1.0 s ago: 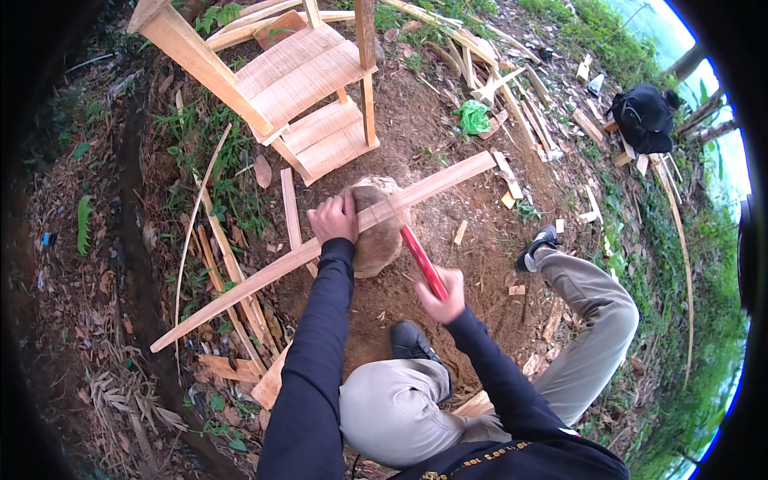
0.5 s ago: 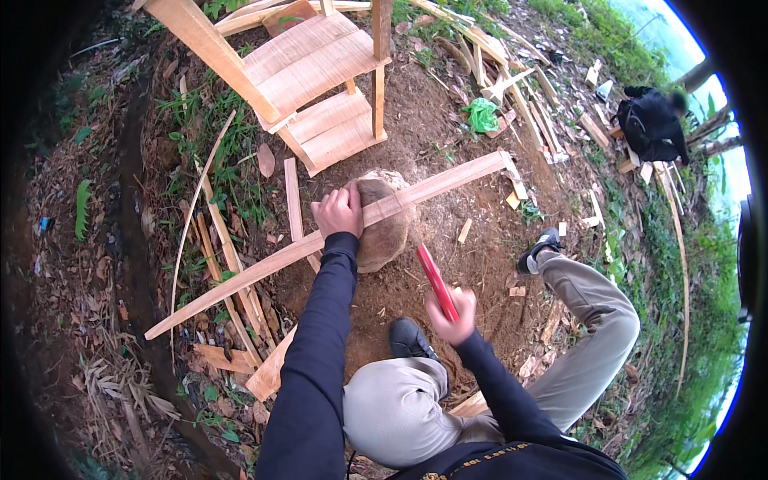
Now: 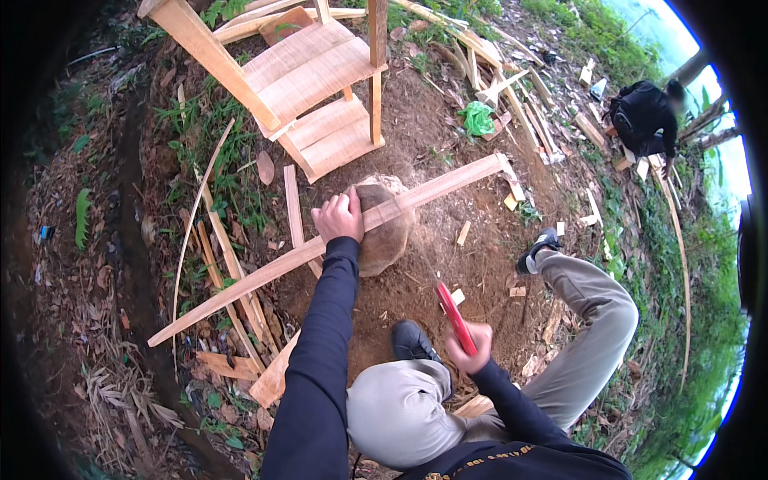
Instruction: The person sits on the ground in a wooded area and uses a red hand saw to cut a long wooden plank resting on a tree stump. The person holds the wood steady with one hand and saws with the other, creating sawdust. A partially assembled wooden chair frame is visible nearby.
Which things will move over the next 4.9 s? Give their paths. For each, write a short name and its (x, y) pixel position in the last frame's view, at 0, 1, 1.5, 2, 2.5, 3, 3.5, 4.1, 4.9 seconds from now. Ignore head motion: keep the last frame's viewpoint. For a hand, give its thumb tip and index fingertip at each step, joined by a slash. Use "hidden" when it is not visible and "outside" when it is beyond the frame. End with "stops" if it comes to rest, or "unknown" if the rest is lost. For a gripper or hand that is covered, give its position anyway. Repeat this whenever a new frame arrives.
red-handled hand saw: (439, 286) (448, 306) (435, 281) (407, 223) (402, 216) (418, 260) (425, 272) (452, 271) (495, 260)
long tapered wooden plank: (313, 248) (315, 247) (313, 248) (313, 247) (315, 245) (308, 250) (315, 236) (312, 236) (320, 233)
left hand: (352, 190)/(348, 207) (355, 190)/(350, 206) (351, 191)/(348, 208) (351, 192)/(349, 207) (355, 192)/(352, 206) (352, 193)/(348, 205) (365, 202)/(359, 216) (368, 203)/(358, 220) (335, 244)/(301, 229)
right hand: (449, 336)/(452, 340) (453, 355)/(454, 358) (442, 334)/(445, 338) (420, 276)/(427, 283) (412, 269)/(421, 275) (431, 317)/(438, 321) (436, 320)/(439, 324) (463, 324)/(466, 330) (500, 311)/(505, 322)

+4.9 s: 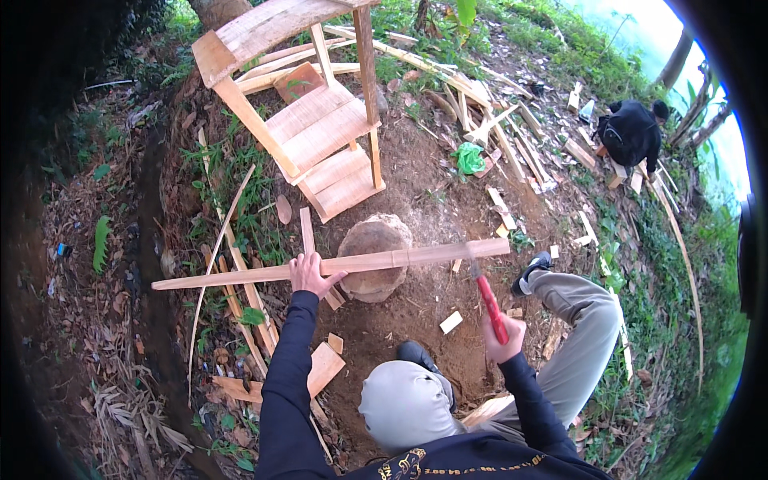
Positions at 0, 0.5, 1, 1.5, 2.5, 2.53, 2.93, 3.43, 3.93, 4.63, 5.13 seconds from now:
red-handled hand saw: (480, 277) (546, 249) (470, 272) (456, 275) (422, 274) (423, 273) (417, 264) (424, 276) (421, 267) (453, 304) (444, 305)
long tapered wooden plank: (334, 265) (358, 257) (345, 276) stops
left hand: (346, 274)/(318, 262) (351, 272)/(319, 276) (348, 286)/(319, 289) (368, 254)/(360, 257) (376, 234)/(372, 245) (377, 234)/(373, 245) (376, 234)/(373, 244) (376, 234)/(373, 244) (379, 235)/(375, 244) (388, 234)/(383, 237) (380, 235)/(376, 244)
right hand: (487, 320)/(493, 330) (547, 301)/(546, 305) (476, 318)/(478, 322) (463, 316)/(466, 321) (437, 316)/(437, 317) (438, 317)/(438, 318) (432, 310)/(434, 310) (438, 320)/(440, 322) (435, 311)/(437, 314) (456, 338)/(456, 337) (451, 341)/(454, 344)

